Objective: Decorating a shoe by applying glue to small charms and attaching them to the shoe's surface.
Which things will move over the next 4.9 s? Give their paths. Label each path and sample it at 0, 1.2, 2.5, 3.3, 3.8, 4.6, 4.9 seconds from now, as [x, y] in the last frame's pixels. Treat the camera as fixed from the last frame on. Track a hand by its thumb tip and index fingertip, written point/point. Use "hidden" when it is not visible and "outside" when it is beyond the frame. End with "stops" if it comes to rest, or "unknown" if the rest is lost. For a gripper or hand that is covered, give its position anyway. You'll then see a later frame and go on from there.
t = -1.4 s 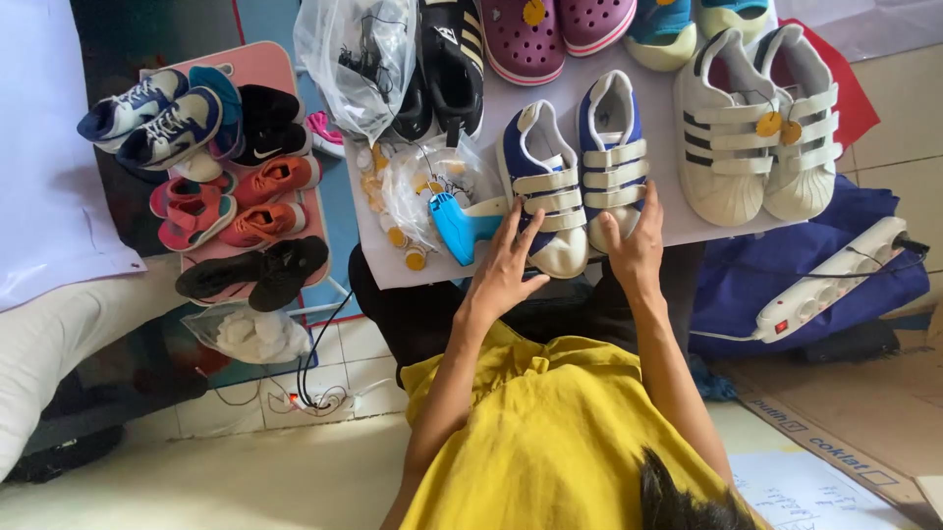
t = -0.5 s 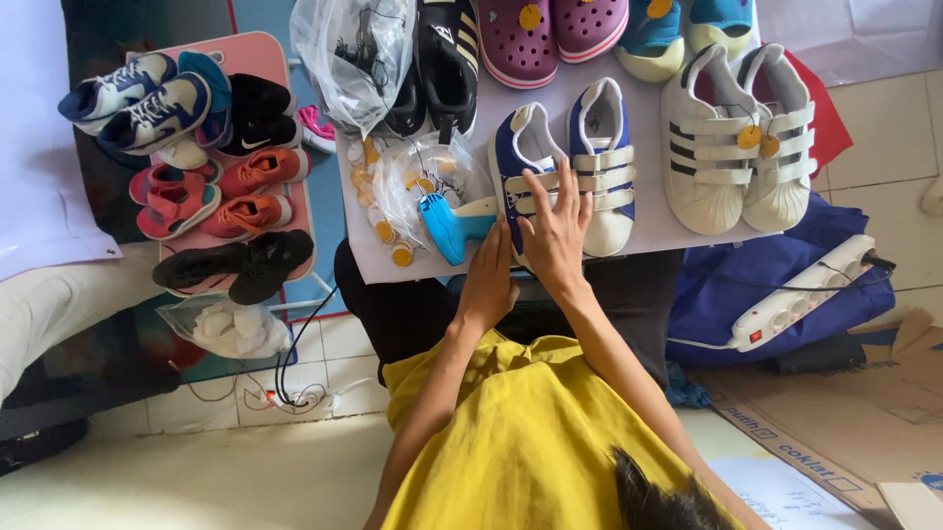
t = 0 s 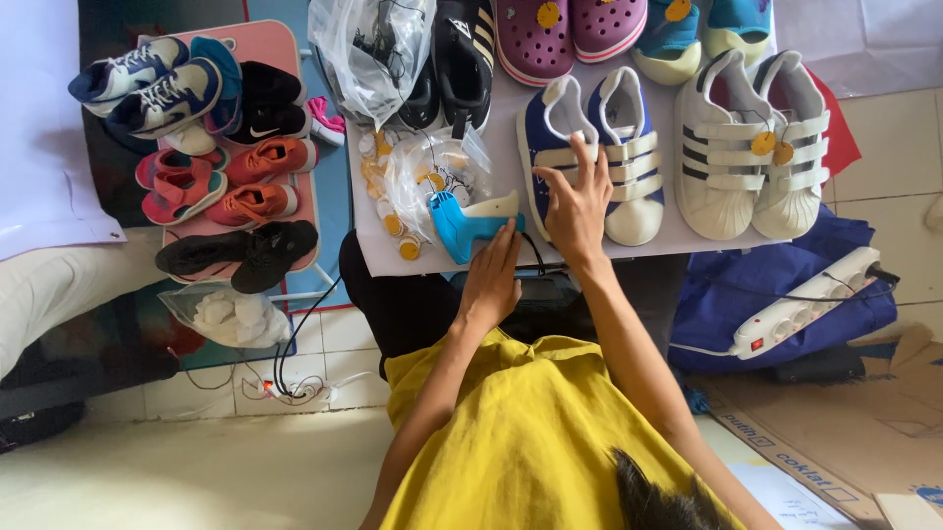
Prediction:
blue tagging gun: [455, 227] [507, 220] [529, 161] [524, 163] stops
blue and white velcro sneaker: [560, 152] [562, 128] stops
round orange charm tag: hidden hidden hidden hidden [437, 193] [536, 236] [528, 241]
left hand: [514, 279]/[520, 231] [430, 248]/[444, 241] [425, 184]/[420, 174] [437, 214]/[447, 196] [438, 203]/[440, 191] [535, 234]/[534, 226] [528, 241]/[529, 231]
right hand: [554, 189]/[535, 170] [520, 238]/[528, 196] [537, 184]/[555, 143] [534, 187]/[551, 144] stops

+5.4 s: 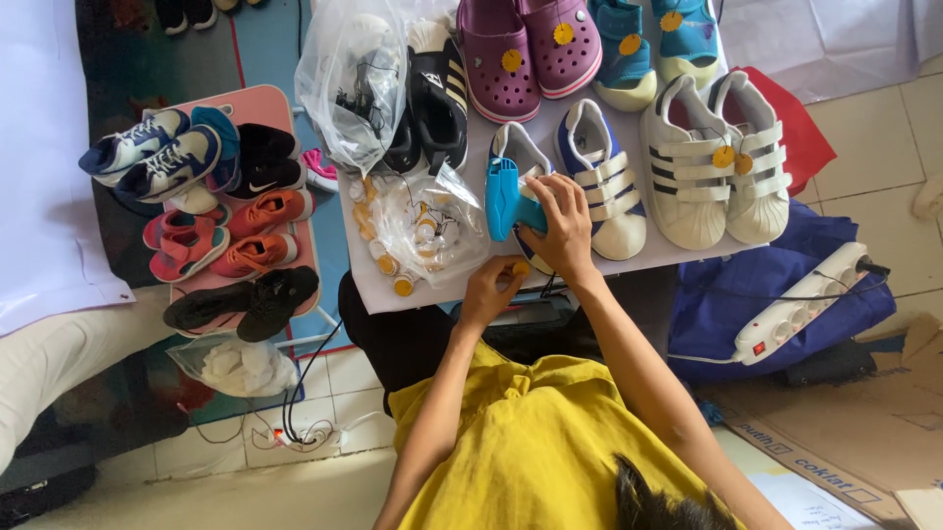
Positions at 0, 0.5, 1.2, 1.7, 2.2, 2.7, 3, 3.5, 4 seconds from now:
blue tagging gun: [502, 199] [525, 206] [570, 283] [599, 283] [597, 286] [551, 228] [568, 216] stops
round orange charm tag: [519, 268] [519, 268] [531, 280] [552, 278] [545, 282] [520, 241] [510, 248] [503, 253] [525, 243]
right hand: [518, 218]/[526, 178] [529, 230]/[547, 186] [530, 290]/[539, 273] [547, 284]/[563, 275] [545, 291]/[563, 270] [525, 246]/[533, 237] [529, 235]/[531, 220] [530, 229]/[523, 226] [528, 230]/[526, 228]

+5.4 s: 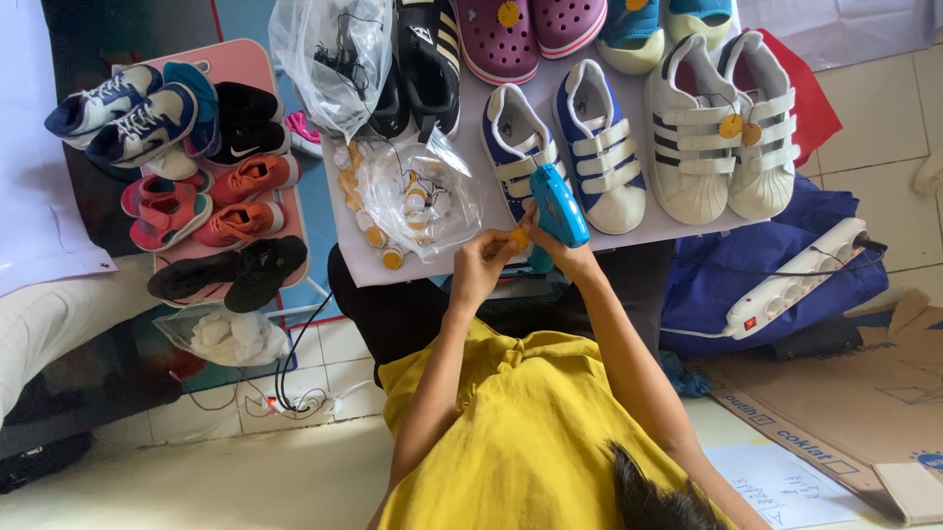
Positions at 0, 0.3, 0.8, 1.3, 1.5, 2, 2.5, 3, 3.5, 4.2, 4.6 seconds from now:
blue tagging gun: [558, 206] [561, 206] [558, 206] [558, 209] [560, 209] [560, 207] [553, 200] [520, 282] [524, 292] stops
round orange charm tag: [517, 238] [516, 229] [514, 234] [517, 237] [520, 236] [518, 235] [515, 230] [475, 221] [483, 224] [490, 223] [491, 226]
left hand: [517, 241]/[516, 238] [515, 235]/[512, 230] [515, 238]/[511, 231] [513, 239]/[514, 231] [510, 238]/[513, 231] [509, 239]/[510, 228] [516, 240]/[509, 219] [475, 230]/[468, 207] [480, 232]/[470, 214] [488, 232]/[484, 217] [489, 232]/[484, 221]
right hand: [520, 227]/[522, 215] [522, 225]/[525, 209] [521, 226]/[524, 214] [521, 227]/[522, 218] [524, 227]/[524, 218] [522, 226]/[526, 216] [520, 218]/[521, 213] [490, 295]/[492, 290] [492, 299]/[493, 296] stops

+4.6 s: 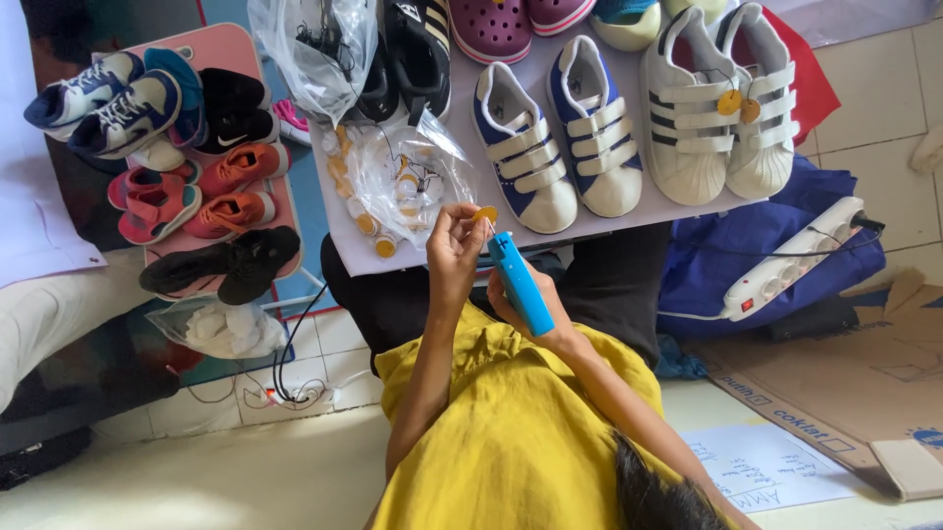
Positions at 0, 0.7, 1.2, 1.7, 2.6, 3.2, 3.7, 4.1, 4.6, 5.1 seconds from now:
blue tagging gun: [520, 283] [521, 284] [522, 285] [524, 286] [526, 289] [531, 291] [537, 281] [527, 286] [545, 279] [534, 289]
left hand: [482, 221]/[478, 210] [481, 219]/[476, 209] [481, 220]/[479, 213] [483, 220]/[481, 209] [485, 221]/[486, 212] [493, 219]/[494, 212] stops
right hand: [487, 294]/[490, 289] [488, 296]/[492, 290] [490, 297]/[490, 291] [490, 299]/[492, 295] [491, 301]/[491, 291] [495, 298]/[498, 297] [495, 301]/[492, 286] [505, 296]/[503, 285] [498, 302]/[493, 293] [503, 308]/[502, 301]

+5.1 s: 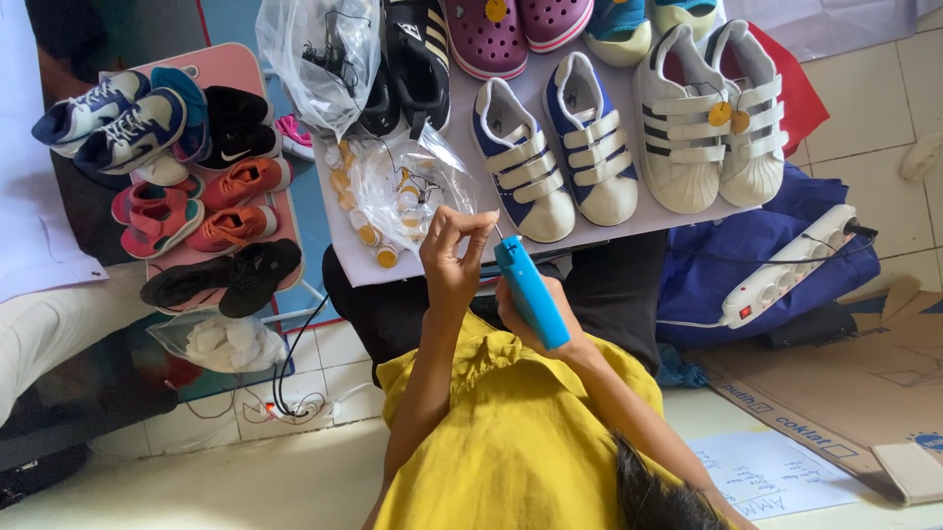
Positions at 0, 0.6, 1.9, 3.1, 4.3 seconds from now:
blue tagging gun: [532, 291] [532, 297] [539, 279] [627, 242] [620, 242]
round orange charm tag: [492, 218] [503, 218] [496, 232] [596, 193] [590, 192]
left hand: [491, 220]/[494, 216] [500, 223]/[505, 219] [489, 253]/[475, 254] [501, 474]/[524, 453] [572, 448]/[599, 451]
right hand: [501, 311]/[501, 304] [502, 309]/[504, 304] [501, 302]/[505, 293] [574, 265]/[584, 252] [576, 264]/[583, 239]

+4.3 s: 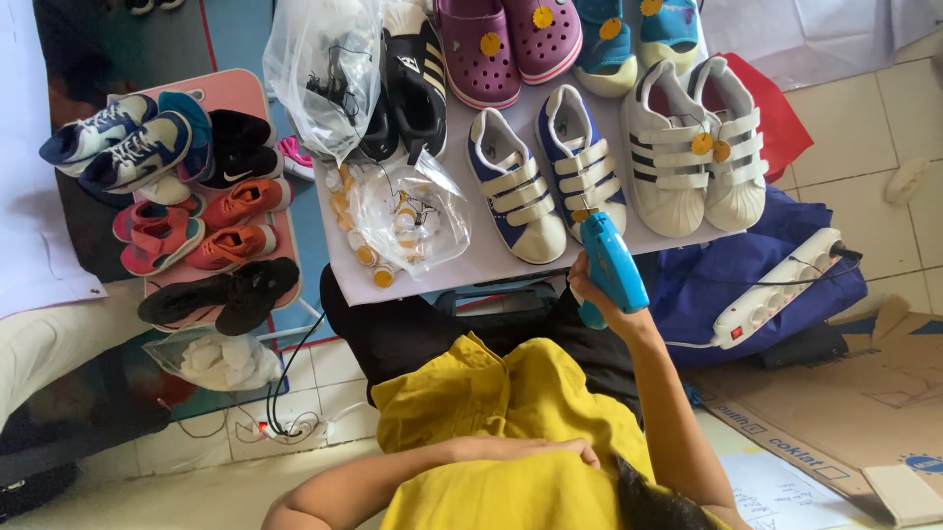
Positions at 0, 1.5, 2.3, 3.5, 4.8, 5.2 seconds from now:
blue tagging gun: [613, 262] [560, 323] [528, 325] [534, 325] [518, 321] [513, 335]
round orange charm tag: [584, 213] [524, 270] [496, 279] [504, 278] [482, 281] [481, 297]
left hand: [568, 464]/[594, 467] [518, 272]/[514, 272] [493, 286]/[484, 277] [492, 284]/[504, 284] [478, 283]/[480, 289] [474, 298]/[469, 306]
right hand: [571, 282]/[577, 259] [541, 342]/[522, 326] [499, 345]/[500, 340] [506, 342]/[507, 340] [494, 349]/[497, 342] [502, 359]/[506, 325]

